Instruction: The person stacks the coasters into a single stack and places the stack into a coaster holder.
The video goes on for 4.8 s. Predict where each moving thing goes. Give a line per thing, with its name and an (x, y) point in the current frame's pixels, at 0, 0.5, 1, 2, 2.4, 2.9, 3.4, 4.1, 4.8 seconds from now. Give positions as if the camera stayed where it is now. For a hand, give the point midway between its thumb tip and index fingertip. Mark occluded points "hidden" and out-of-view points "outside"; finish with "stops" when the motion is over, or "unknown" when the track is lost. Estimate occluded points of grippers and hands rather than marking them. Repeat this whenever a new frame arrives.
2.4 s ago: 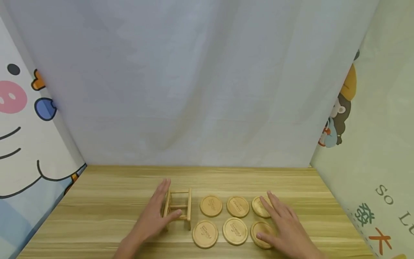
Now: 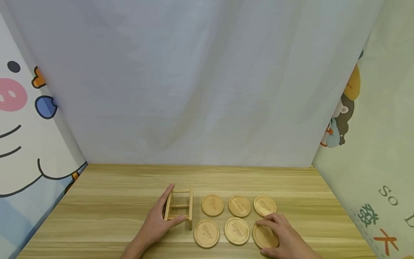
round wooden coaster: (266, 235) (267, 233) (258, 230) (241, 229) (239, 228) stops
right hand: (251, 230) (252, 228) (245, 223) (229, 223) stops

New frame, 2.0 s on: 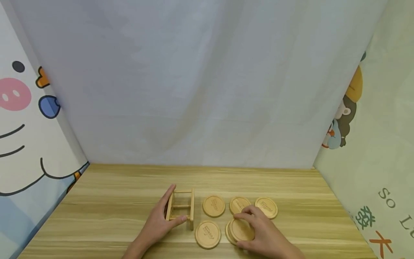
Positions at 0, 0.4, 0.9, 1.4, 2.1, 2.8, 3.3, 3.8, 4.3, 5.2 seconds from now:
right hand: (230, 224) (227, 223) (226, 225) (226, 227) (227, 226) (227, 224) (221, 221) (212, 223) (202, 225) (198, 230)

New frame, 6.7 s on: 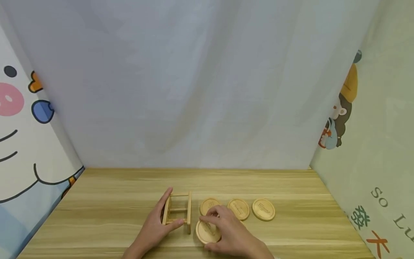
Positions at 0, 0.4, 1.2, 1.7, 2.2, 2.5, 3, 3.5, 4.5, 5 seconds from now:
round wooden coaster: (208, 232) (215, 228) (225, 223) (233, 227) (237, 229) stops
right hand: (200, 226) (205, 223) (215, 218) (221, 221) (224, 223) (226, 224) (226, 225) (226, 225) (226, 225) (228, 220)

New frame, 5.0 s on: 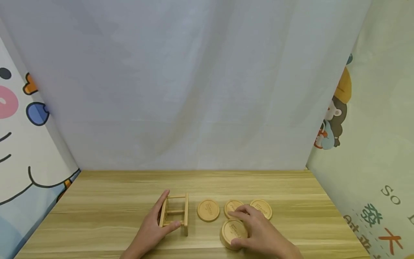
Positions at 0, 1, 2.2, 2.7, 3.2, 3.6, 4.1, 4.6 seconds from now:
right hand: (224, 221) (238, 203) (246, 202) (247, 203) stops

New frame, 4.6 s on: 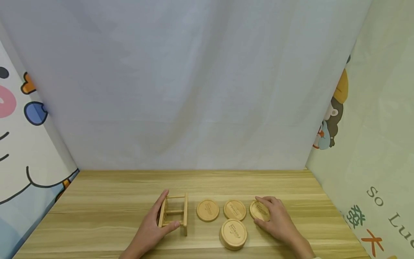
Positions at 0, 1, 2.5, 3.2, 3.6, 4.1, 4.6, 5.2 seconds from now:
round wooden coaster: (261, 211) (259, 211) (250, 216) (245, 220) (243, 222) (240, 225) (237, 228) (234, 230)
right hand: (249, 205) (248, 204) (239, 209) (234, 212) (232, 214) (229, 217) (226, 220) (223, 222)

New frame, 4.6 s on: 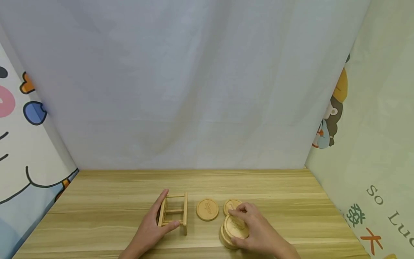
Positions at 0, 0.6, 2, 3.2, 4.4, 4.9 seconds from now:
right hand: (226, 219) (223, 221) (223, 222) (231, 201) (231, 196) (228, 199)

